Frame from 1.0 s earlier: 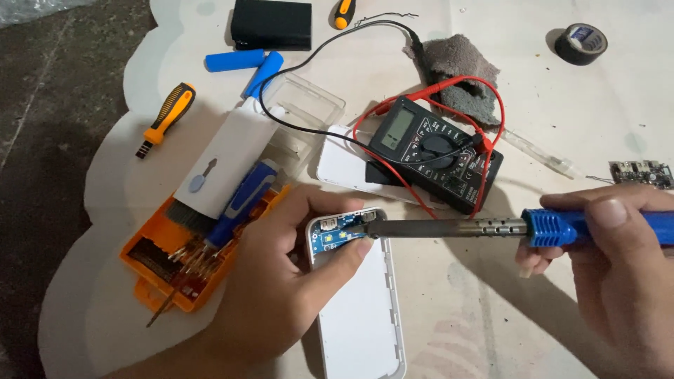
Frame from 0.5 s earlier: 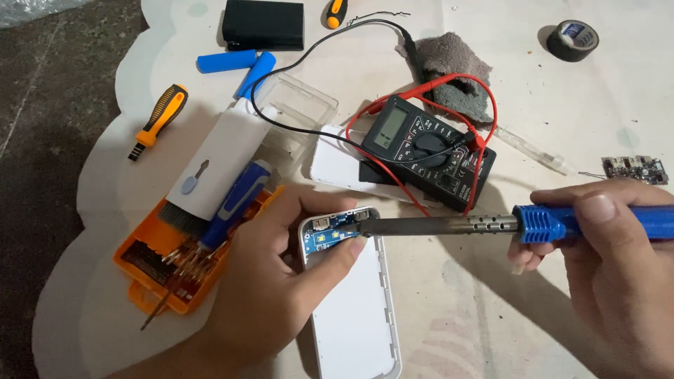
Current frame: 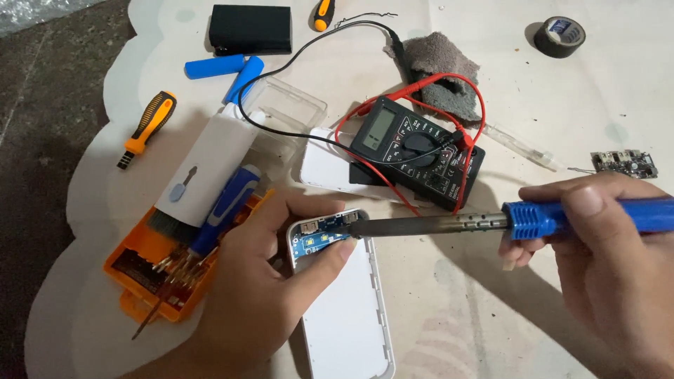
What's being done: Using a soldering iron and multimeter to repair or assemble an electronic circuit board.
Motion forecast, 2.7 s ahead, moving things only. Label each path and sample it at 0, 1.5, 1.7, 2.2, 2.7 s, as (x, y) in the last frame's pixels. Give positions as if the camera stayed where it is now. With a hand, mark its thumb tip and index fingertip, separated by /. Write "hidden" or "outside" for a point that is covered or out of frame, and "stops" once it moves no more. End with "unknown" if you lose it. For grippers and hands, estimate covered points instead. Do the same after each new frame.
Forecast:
blue-handled soldering iron: (512, 220) (542, 203) (543, 203) (547, 210) (540, 213)
right hand: (575, 191)/(530, 197) (598, 156)/(578, 194) (598, 157)/(575, 194) (603, 160)/(580, 199) (592, 165)/(572, 198)

